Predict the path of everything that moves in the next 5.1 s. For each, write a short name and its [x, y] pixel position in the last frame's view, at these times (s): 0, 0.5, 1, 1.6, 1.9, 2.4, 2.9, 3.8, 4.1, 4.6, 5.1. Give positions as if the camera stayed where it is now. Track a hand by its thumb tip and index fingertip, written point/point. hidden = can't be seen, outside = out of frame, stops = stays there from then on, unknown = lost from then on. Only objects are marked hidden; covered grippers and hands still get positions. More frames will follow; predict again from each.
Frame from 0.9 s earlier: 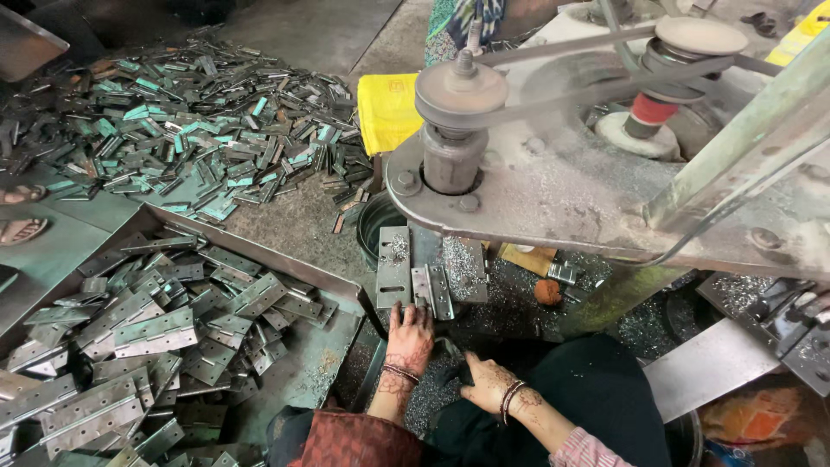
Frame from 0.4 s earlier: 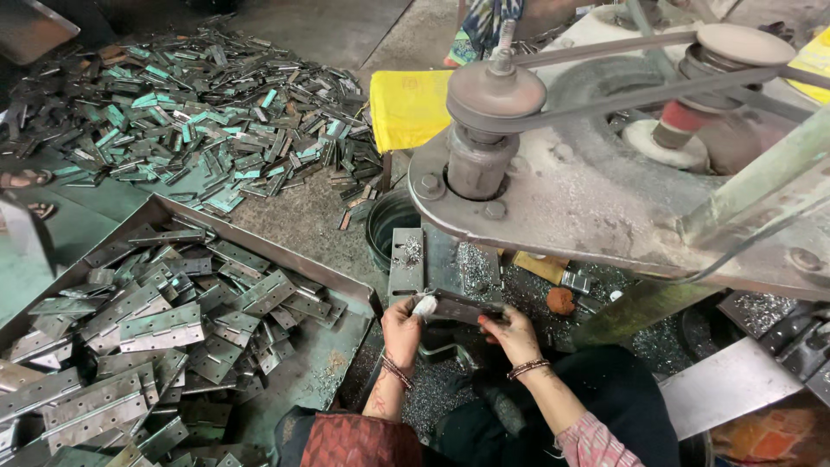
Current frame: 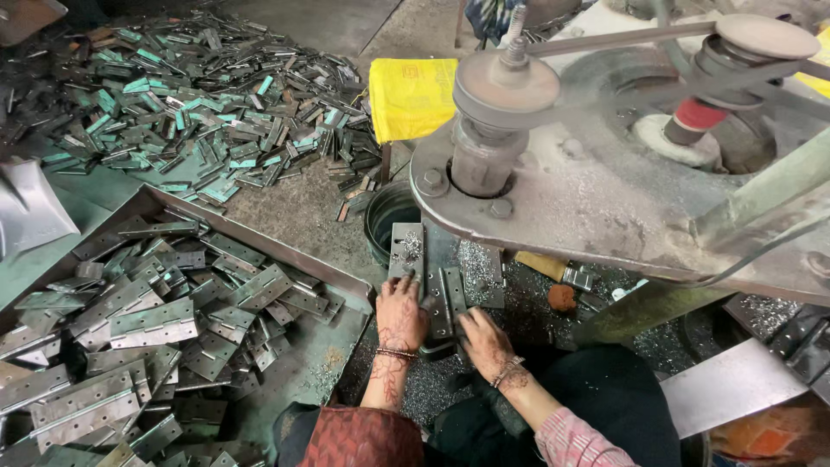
steel hinge with holes: [445, 301] [442, 284] [438, 271] [435, 268] [431, 261] [432, 253] [434, 247] [437, 236] stops
bent metal lever with black grip: [488, 393] [474, 372] [474, 394] [473, 377] [467, 396] [469, 379] [463, 394] [469, 394] [475, 371] [471, 364] [478, 365]
left hand: [433, 298]/[416, 274] [442, 320]/[436, 295] [428, 314]/[434, 288] [437, 299]/[431, 290] [435, 297]/[432, 285] [435, 284]/[433, 274] [436, 283]/[433, 270] [436, 273]/[428, 257] [393, 274]/[382, 256] [234, 349]/[202, 361] [232, 360]/[204, 372]
right hand: [467, 333]/[462, 309] [473, 403]/[478, 353] [472, 425]/[483, 382] [473, 406]/[482, 359] [465, 417]/[478, 377] [473, 414]/[480, 368] [464, 411]/[475, 372] [468, 411]/[479, 372] [477, 397]/[485, 356] [474, 389]/[482, 343] [471, 383]/[479, 340]

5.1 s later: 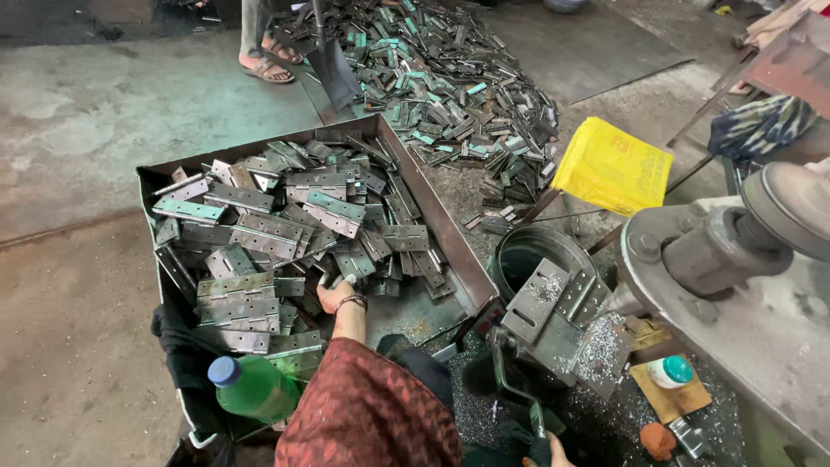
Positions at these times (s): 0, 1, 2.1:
steel hinge with holes: [350, 261] [558, 330] [566, 322]
bent metal lever with black grip: [537, 432] [536, 439] [513, 455]
left hand: [348, 274]/[324, 268] [528, 352]/[544, 327] [546, 364]/[564, 356]
right hand: [515, 441]/[544, 410] [525, 464]/[550, 430] [504, 465]/[533, 440]

